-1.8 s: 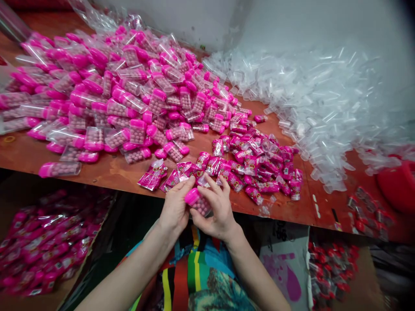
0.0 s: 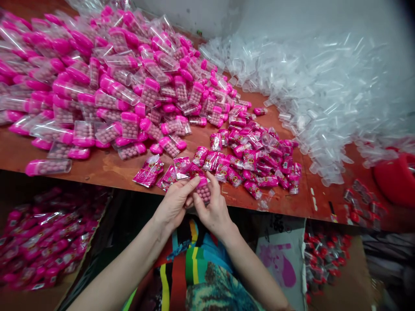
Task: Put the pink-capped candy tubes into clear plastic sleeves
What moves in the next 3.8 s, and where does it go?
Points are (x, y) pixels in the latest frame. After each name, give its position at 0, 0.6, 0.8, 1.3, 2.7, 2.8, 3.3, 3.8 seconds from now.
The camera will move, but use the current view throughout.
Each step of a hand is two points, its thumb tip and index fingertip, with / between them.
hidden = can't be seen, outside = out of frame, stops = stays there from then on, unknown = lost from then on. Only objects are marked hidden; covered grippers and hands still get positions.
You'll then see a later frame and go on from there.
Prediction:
pink printed plastic sleeve: (196, 175) (198, 175) (197, 177) (195, 177) (204, 179) (205, 180) (205, 182) (202, 179)
left hand: (201, 178)/(197, 193) (203, 179)/(199, 194) (201, 178)/(201, 190) (203, 180)/(196, 198) (214, 190)/(214, 201) (214, 191)/(213, 203) (213, 187)/(208, 194) (210, 183)/(203, 171)
right hand: (195, 198)/(206, 173) (201, 193)/(204, 173) (199, 195)/(203, 176) (201, 195)/(202, 180) (214, 195)/(210, 178) (214, 195)/(210, 178) (212, 198)/(211, 179) (208, 193)/(204, 182)

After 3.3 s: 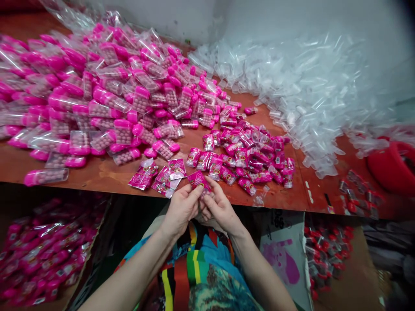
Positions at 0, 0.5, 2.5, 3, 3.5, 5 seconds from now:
pink-capped candy tube: hidden hidden (199, 171) (196, 172) (194, 178) (208, 185)
pink printed plastic sleeve: hidden hidden (186, 166) (181, 171) (176, 173) (188, 182)
left hand: (205, 185)/(201, 192) (201, 181)/(195, 170) (182, 184)/(189, 175) (180, 177)/(179, 181) (180, 178)/(175, 187) (187, 182)/(186, 191)
right hand: (204, 195)/(204, 178) (201, 190)/(198, 181) (190, 171)/(195, 166) (189, 174)/(189, 165) (183, 181)/(188, 170) (214, 174)/(203, 170)

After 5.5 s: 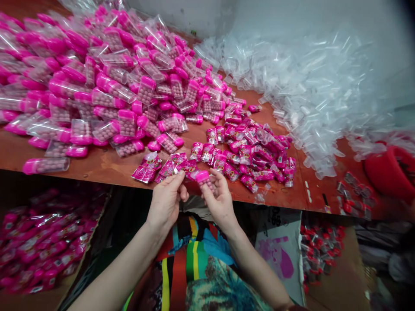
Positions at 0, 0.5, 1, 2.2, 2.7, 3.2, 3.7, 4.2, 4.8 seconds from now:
pink-capped candy tube: (206, 182) (201, 188) (199, 185) (205, 173) hidden hidden hidden hidden hidden
pink printed plastic sleeve: (191, 176) (190, 172) (189, 173) (201, 169) hidden hidden hidden hidden hidden
pink-capped candy tube: hidden hidden hidden hidden hidden (216, 115) (221, 177) (224, 180) (214, 182)
pink printed plastic sleeve: hidden hidden hidden hidden hidden hidden (189, 170) (199, 175) (196, 181)
left hand: (188, 173)/(184, 185) (197, 178)/(195, 186) (201, 180)/(195, 189) (207, 178)/(206, 180) (192, 168)/(191, 168) (167, 169)/(170, 166) (192, 189)/(200, 180) (197, 194)/(208, 184) (203, 187)/(194, 197)
right hand: (202, 184)/(208, 171) (196, 194)/(202, 174) (197, 193)/(201, 173) (210, 177)/(208, 165) (219, 123)/(215, 121) (218, 121)/(219, 116) (223, 174)/(226, 173) (217, 179)/(219, 181) (202, 189)/(206, 179)

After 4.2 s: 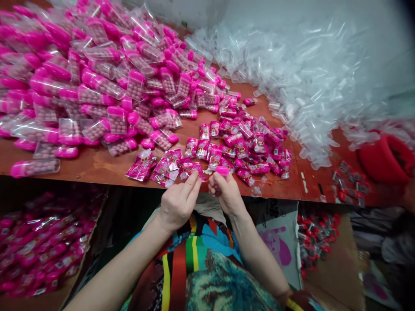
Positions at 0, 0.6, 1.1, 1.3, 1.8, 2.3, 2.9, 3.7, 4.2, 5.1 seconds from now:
pink-capped candy tube: (220, 175) (210, 176) (212, 178) (212, 176) (205, 187) (198, 188) (199, 188) (207, 195) (201, 200) (204, 192)
pink printed plastic sleeve: (195, 171) (191, 177) (192, 180) (193, 179) (190, 175) (189, 174) (191, 177) (187, 169) (191, 180) (190, 178)
left hand: (194, 190)/(204, 179) (198, 182)/(191, 193) (198, 181)/(192, 195) (196, 180)/(190, 193) (192, 174)/(185, 189) (193, 176)/(192, 190) (190, 176)/(188, 192) (187, 175)/(185, 188) (190, 177)/(186, 196) (188, 173)/(184, 191)
right hand: (213, 174)/(215, 176) (197, 184)/(202, 174) (199, 182)/(205, 178) (202, 178)/(206, 176) (205, 183)/(204, 188) (197, 189)/(198, 173) (199, 189)/(199, 175) (200, 200)/(201, 181) (196, 207)/(194, 191) (202, 193)/(205, 179)

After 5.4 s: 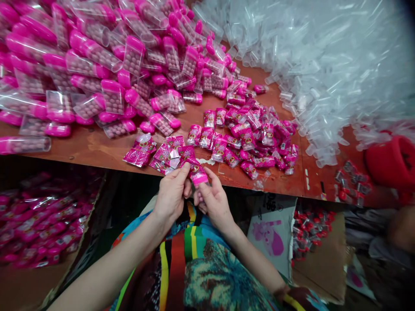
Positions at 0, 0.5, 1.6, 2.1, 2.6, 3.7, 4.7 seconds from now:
left hand: (191, 163)/(189, 180) (206, 176)/(202, 185) (198, 171)/(192, 184) (200, 172)/(200, 182) (203, 170)/(197, 181) (199, 173)/(199, 185) (203, 173)/(197, 184)
right hand: (201, 183)/(202, 170) (200, 188)/(206, 167) (197, 187)/(198, 167) (200, 188)/(203, 166) (195, 191)/(202, 167) (196, 191)/(201, 167) (200, 186)/(201, 165)

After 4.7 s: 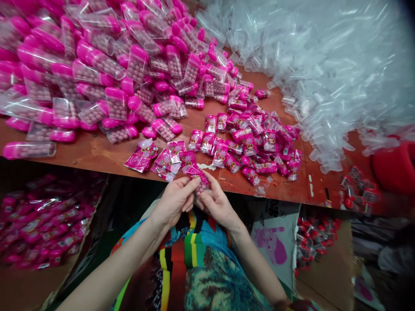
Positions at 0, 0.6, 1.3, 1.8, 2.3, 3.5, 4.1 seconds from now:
pink-capped candy tube: (201, 184) (203, 177) (240, 145) hidden hidden hidden hidden
pink printed plastic sleeve: (196, 176) (201, 174) (238, 143) hidden hidden hidden hidden
pink-capped candy tube: hidden hidden hidden hidden hidden (195, 168) (211, 177)
pink printed plastic sleeve: hidden hidden hidden hidden hidden (184, 177) (193, 174)
left hand: (204, 180)/(198, 191) (209, 184)/(204, 192) (207, 177)/(208, 172) unknown
right hand: (200, 193)/(202, 171) (206, 187)/(204, 169) (241, 157)/(244, 141) (267, 88)/(263, 86) unknown

